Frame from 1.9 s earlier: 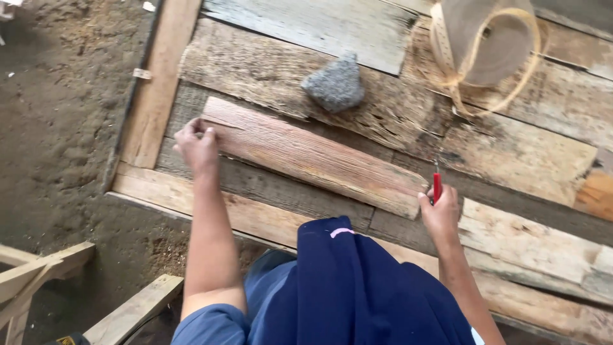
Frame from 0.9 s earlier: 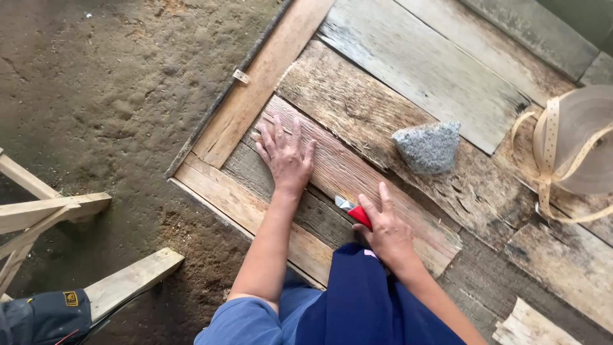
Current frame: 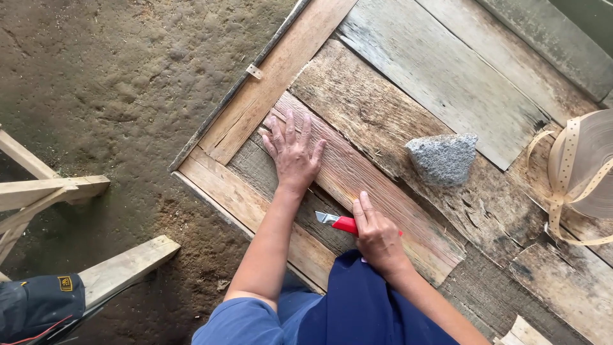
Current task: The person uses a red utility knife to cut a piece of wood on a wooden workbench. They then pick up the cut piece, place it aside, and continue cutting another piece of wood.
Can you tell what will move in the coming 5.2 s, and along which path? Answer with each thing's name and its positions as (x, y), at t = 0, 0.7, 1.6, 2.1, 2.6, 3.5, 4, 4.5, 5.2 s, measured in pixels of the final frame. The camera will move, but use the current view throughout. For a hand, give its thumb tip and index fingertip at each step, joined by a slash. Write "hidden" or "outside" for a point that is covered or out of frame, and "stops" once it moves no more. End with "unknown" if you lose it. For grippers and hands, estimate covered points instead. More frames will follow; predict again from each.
red utility knife: (346, 224) (346, 223) (344, 218) (373, 215) (455, 253) (384, 223) (395, 229) stops
pinkish wood veneer strip: (362, 184) (364, 183) (363, 185) (361, 182) (362, 188) (352, 178) (333, 161) stops
stack of pale veneer pieces: (525, 334) (525, 334) (525, 334) (525, 334) (525, 334) (525, 334) (525, 334) (525, 334) outside
left hand: (325, 143)/(309, 117) (329, 144)/(316, 119) (326, 141)/(308, 116) (319, 136)/(300, 113) (335, 146)/(320, 120) (345, 151)/(323, 120) (359, 160)/(337, 127) (481, 335)/(478, 310) outside
right hand: (360, 228)/(358, 202) (360, 226)/(356, 202) (354, 224)/(352, 204) (375, 227)/(377, 209) (445, 253)/(451, 245) (396, 235)/(396, 208) (435, 261)/(452, 250) outside outside

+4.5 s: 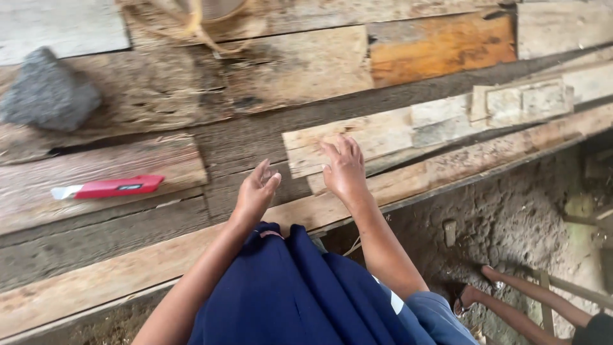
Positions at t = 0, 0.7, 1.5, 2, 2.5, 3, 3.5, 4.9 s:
long pale wood veneer strip: hidden (454, 146) (454, 146) (453, 139) (463, 128) (451, 135) (452, 124) (392, 125)
stack of pale veneer pieces: (445, 120) (438, 119) (443, 112) (442, 110) (441, 99) (438, 92) (439, 78) (417, 68)
left hand: (276, 177)/(268, 161) (301, 156)/(298, 155) (315, 160)/(297, 146) (307, 162)/(298, 156) (285, 166)/(269, 153) (254, 191)/(237, 179) (227, 214)/(245, 206) (330, 148)/(340, 161)
right hand: (325, 170)/(322, 147) (342, 163)/(328, 129) (358, 147)/(358, 119) (366, 127)/(375, 110) (369, 115)/(375, 97) (352, 144)/(351, 128) (376, 128)/(376, 107) (435, 137)/(421, 116)

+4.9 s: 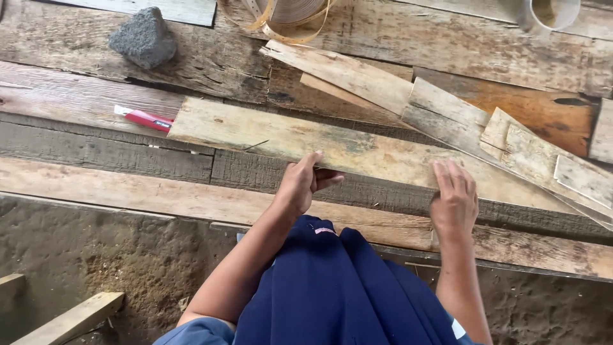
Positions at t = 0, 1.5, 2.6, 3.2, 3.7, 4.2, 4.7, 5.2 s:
long pale wood veneer strip: (397, 159) (339, 145) (314, 143) (305, 146) (295, 164) (257, 182) (216, 179) (221, 166)
stack of pale veneer pieces: (445, 117) (355, 100) (362, 87) (345, 80) stops
left hand: (322, 150)/(327, 167) (202, 126)/(197, 133) (168, 130)/(169, 125) (131, 127)/(122, 130) (99, 151)/(100, 143) (105, 157)/(118, 156) (86, 171)/(84, 180) (89, 159)/(98, 174)
right hand: (445, 192)/(436, 165) (522, 214)/(523, 206) (507, 197)/(504, 192) (510, 193)/(515, 199) (510, 223)/(501, 233) (318, 164)/(327, 165) (266, 169)/(277, 168) (264, 160)/(276, 158)

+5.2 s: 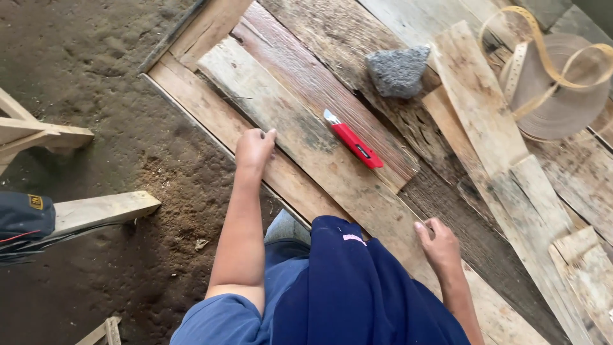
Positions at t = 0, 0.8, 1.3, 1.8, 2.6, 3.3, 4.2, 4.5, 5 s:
red utility knife: (354, 141) (357, 159) (354, 163) (421, 175) (423, 170) (424, 168) (374, 182) (352, 200) (335, 212)
long pale wood veneer strip: (378, 209) (349, 191) (339, 184) (351, 183) (344, 180) (347, 181) (350, 182) (362, 189) (368, 202)
left hand: (277, 133)/(273, 147) (304, 118)/(302, 104) (305, 120)/(298, 107) (304, 120)/(299, 106) (303, 121)/(296, 105) (292, 115)/(287, 94) (302, 128)/(293, 96) (303, 128)/(307, 107) (315, 138)/(308, 110)
right hand: (415, 226)/(422, 228) (353, 170)/(365, 157) (350, 177)/(367, 161) (403, 177)/(421, 181) (405, 167)/(417, 175) (404, 172)/(425, 175) (362, 190)/(381, 180) (342, 208)/(356, 196) (332, 223)/(338, 208)

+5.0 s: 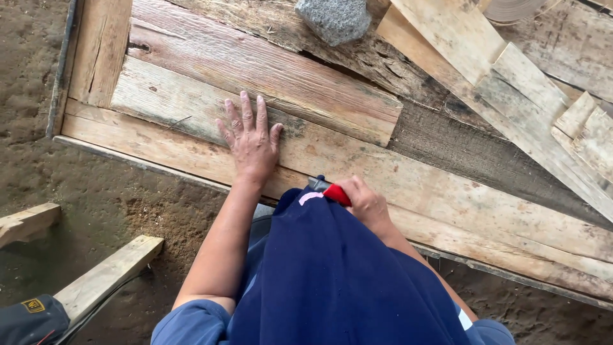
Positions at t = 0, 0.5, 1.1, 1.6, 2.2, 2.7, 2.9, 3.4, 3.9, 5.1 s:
red utility knife: (335, 193) (363, 194) (357, 204) (354, 205) (381, 185) (394, 166) (413, 121) (403, 101) (376, 111) (237, 142)
pinkish wood veneer strip: (261, 71) (261, 71) (261, 71) (261, 71) (261, 71) (261, 71) (265, 69) (263, 72) (258, 76) (294, 67)
long pale wood veneer strip: (364, 168) (364, 169) (366, 171) (371, 169) (368, 167) (365, 167) (365, 168) (361, 162) (355, 165) (327, 142)
left hand: (282, 126)/(261, 99) (285, 128)/(260, 99) (287, 129)/(261, 100) (286, 126)/(260, 98) (294, 131)/(264, 100) (298, 131)/(277, 99) (295, 133)/(275, 96) (306, 125)/(291, 90) (312, 124)/(302, 90) (213, 116)/(201, 107)
right hand: (336, 203)/(336, 186) (350, 201)/(349, 191) (355, 212)/(362, 210) (355, 213)/(362, 212) (370, 198)/(378, 173) (380, 181)/(387, 159) (397, 123)/(410, 121) (388, 107)/(402, 98) (361, 120)/(369, 92) (237, 151)/(248, 141)

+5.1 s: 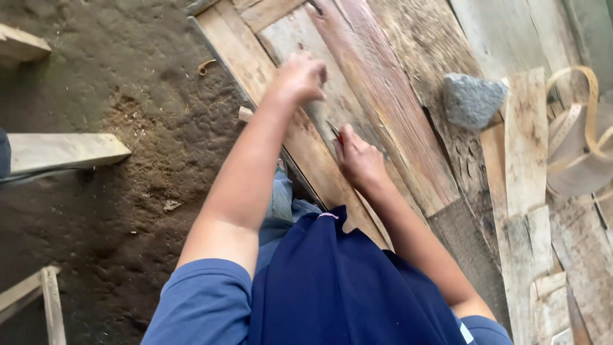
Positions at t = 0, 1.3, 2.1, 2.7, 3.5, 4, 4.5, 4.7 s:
red utility knife: (337, 135) hidden hidden (336, 151) (352, 176) (363, 191) (372, 204) (374, 211)
long pale wood veneer strip: (388, 182) (407, 218) stops
left hand: (328, 100)/(323, 86) (325, 120)/(331, 77) (328, 122)/(329, 69) (320, 123)/(329, 70) (338, 157)/(347, 108) (358, 161)/(347, 106) (373, 186)/(364, 137) (372, 188)/(366, 138)
right hand: (333, 142)/(344, 140) (340, 154)/(341, 156) (339, 150)/(339, 143) (342, 160)/(346, 159) (347, 182)/(355, 172) (375, 209)/(373, 201) (384, 221)/(381, 211) (388, 229)/(384, 220)

